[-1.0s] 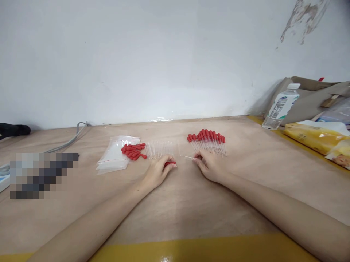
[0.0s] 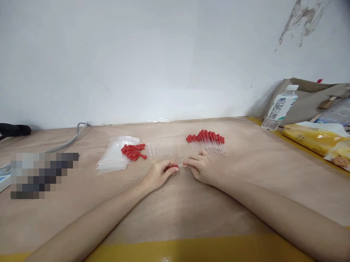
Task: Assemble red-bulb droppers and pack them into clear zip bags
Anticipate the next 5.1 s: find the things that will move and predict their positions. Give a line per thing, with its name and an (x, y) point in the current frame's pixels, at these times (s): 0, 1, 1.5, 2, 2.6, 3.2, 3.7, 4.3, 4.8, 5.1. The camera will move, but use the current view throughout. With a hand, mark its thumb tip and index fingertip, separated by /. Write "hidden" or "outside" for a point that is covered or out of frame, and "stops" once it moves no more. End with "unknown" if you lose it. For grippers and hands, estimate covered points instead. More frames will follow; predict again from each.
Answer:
clear glass dropper tube: (186, 166) (185, 168) (186, 169) (195, 155) hidden hidden hidden hidden hidden hidden
red rubber bulb: (174, 167) (171, 169) (172, 170) (185, 149) hidden hidden hidden hidden hidden hidden
clear glass dropper tube: hidden hidden hidden hidden (178, 149) (179, 150) (192, 154) stops
stack of clear zip bags: (115, 154) (115, 154) (115, 154) (115, 154) (115, 154) (115, 154) (115, 154) (124, 154) (131, 153) (131, 154)
pile of red rubber bulbs: (133, 151) (133, 151) (133, 151) (133, 151) (133, 151) (133, 151) (136, 151) (146, 148) (155, 148) (155, 149)
left hand: (178, 168)/(177, 170) (177, 172)/(178, 170) (177, 172)/(179, 169) (174, 173)/(177, 160) (178, 178)/(182, 169) (175, 173)/(179, 166) (145, 153)/(139, 143) (155, 149)/(152, 145) (160, 144)/(157, 140) unknown
right hand: (187, 165)/(183, 166) (188, 167)/(185, 169) (184, 168)/(185, 173) (197, 157)/(195, 157) (198, 141)/(202, 144) (181, 147)/(183, 149) (195, 158)/(197, 160) (197, 157)/(199, 159) (197, 156)/(199, 158) (195, 154)/(197, 156)

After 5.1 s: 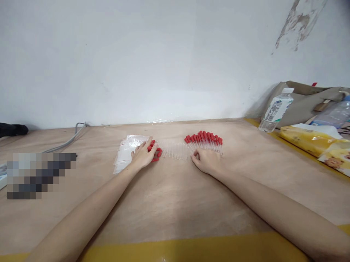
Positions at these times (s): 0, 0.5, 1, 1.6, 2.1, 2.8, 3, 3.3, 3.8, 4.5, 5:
clear glass dropper tube: (192, 153) (192, 152) (196, 150) (192, 154) (187, 158) (182, 163) (183, 165) (183, 167) (182, 163) (183, 168) (183, 169)
red rubber bulb: hidden (163, 163) (153, 162) (169, 164) (166, 160) (169, 162) (170, 164) (172, 168) (169, 165) (171, 169) (172, 169)
right hand: (194, 155)/(195, 157) (196, 155)/(198, 158) (201, 152)/(201, 154) (195, 157)/(190, 156) (192, 160)/(188, 159) (185, 165)/(183, 165) (185, 166)/(182, 166) (186, 166)/(181, 167) (188, 164)/(183, 164) (188, 166)/(185, 167) (185, 168)/(181, 165)

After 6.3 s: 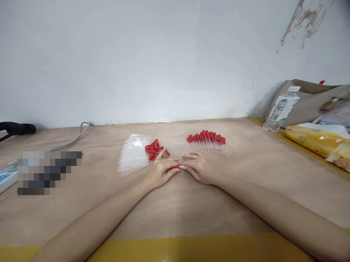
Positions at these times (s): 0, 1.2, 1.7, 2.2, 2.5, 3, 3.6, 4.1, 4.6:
clear glass dropper tube: hidden (187, 151) (189, 148) (190, 146) (187, 159) (185, 165) (186, 164) (185, 166) (186, 168)
red rubber bulb: hidden (166, 152) (167, 153) (165, 153) (171, 164) (172, 165) (172, 166) (172, 167) (172, 169)
left hand: (179, 170)/(182, 166) (178, 176)/(184, 171) (165, 153)/(170, 150) (167, 155)/(168, 153) (175, 166)/(174, 160) (175, 165)/(177, 164) (177, 167)/(178, 164) (178, 168)/(180, 165) (179, 170)/(181, 168)
right hand: (184, 167)/(179, 168) (190, 145)/(192, 148) (192, 150)/(193, 155) (192, 147)/(192, 148) (192, 160)/(188, 159) (188, 167)/(183, 166) (190, 164)/(185, 164) (187, 167)/(181, 165) (184, 168)/(177, 169)

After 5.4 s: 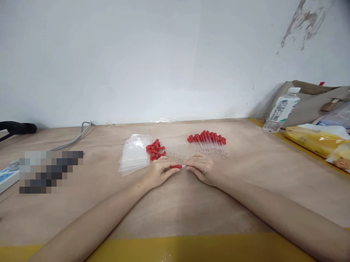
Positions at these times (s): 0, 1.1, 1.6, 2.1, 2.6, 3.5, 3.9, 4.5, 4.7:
clear glass dropper tube: (188, 167) (207, 140) hidden hidden hidden hidden hidden hidden hidden
red rubber bulb: (176, 167) (205, 134) hidden hidden hidden hidden hidden hidden hidden
clear glass dropper tube: hidden hidden hidden (189, 152) (190, 150) (187, 163) stops
red rubber bulb: hidden hidden hidden (162, 153) (164, 154) (173, 163) (174, 164) (175, 165) (177, 165)
left hand: (179, 169)/(182, 167) (179, 179)/(184, 168) (179, 178)/(184, 168) (165, 155)/(162, 153) (166, 155)/(166, 155) (177, 165)/(178, 164) (177, 164)/(177, 167) (180, 167)/(181, 166) (179, 167)/(183, 162)
right hand: (189, 168)/(183, 167) (204, 138)/(206, 143) (194, 142)/(197, 144) (191, 152)/(192, 154) (190, 154)/(192, 156) (192, 165)/(189, 166) (191, 167)/(189, 169) (192, 167)/(189, 167) (192, 165)/(187, 163)

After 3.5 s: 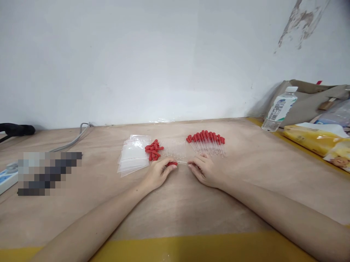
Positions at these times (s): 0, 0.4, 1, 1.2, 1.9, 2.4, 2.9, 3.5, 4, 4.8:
clear glass dropper tube: (186, 163) (185, 165) (186, 166) (187, 164) (188, 169) (186, 168) (199, 141) hidden hidden hidden
red rubber bulb: (172, 164) (173, 164) (174, 166) (175, 166) (176, 169) (176, 168) (195, 133) hidden hidden hidden
clear glass dropper tube: hidden hidden hidden hidden hidden hidden hidden (185, 152) (197, 158) (189, 159)
left hand: (175, 165)/(177, 165) (176, 165)/(176, 167) (178, 167)/(180, 166) (178, 168)/(182, 162) (182, 171)/(184, 170) (179, 170)/(183, 165) (180, 186)/(187, 168) (181, 187)/(187, 168) (161, 149)/(159, 148) unknown
right hand: (191, 165)/(188, 166) (189, 168)/(188, 169) (191, 167)/(187, 168) (191, 165)/(186, 163) (188, 169)/(183, 171) (186, 168)/(185, 169) (197, 141)/(200, 146) (185, 146)/(188, 149) (198, 161)/(199, 162) (194, 160)/(197, 162)

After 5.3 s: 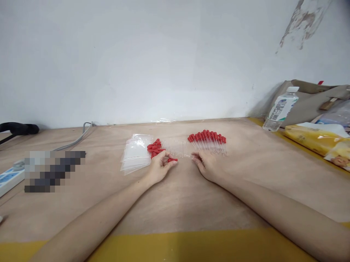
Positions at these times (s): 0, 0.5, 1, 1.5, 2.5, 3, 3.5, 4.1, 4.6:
clear glass dropper tube: (189, 156) (186, 162) (187, 165) (186, 163) (186, 165) (201, 142) hidden hidden hidden
red rubber bulb: (172, 159) (173, 158) (176, 166) (173, 165) (174, 166) (196, 136) hidden hidden hidden
clear glass dropper tube: hidden hidden hidden hidden hidden hidden (189, 148) (191, 152) (192, 163)
left hand: (177, 162)/(174, 160) (178, 162)/(178, 160) (180, 168)/(181, 169) (179, 167)/(179, 164) (179, 168)/(180, 166) (180, 174)/(183, 163) (181, 175)/(185, 165) (177, 168)/(179, 166) (164, 151)/(164, 152)
right hand: (194, 158)/(192, 158) (187, 164)/(183, 164) (190, 164)/(186, 167) (191, 163)/(189, 163) (185, 165)/(186, 169) (201, 144)/(203, 149) (196, 139)/(201, 143) (193, 152)/(195, 155) (198, 163)/(199, 165)

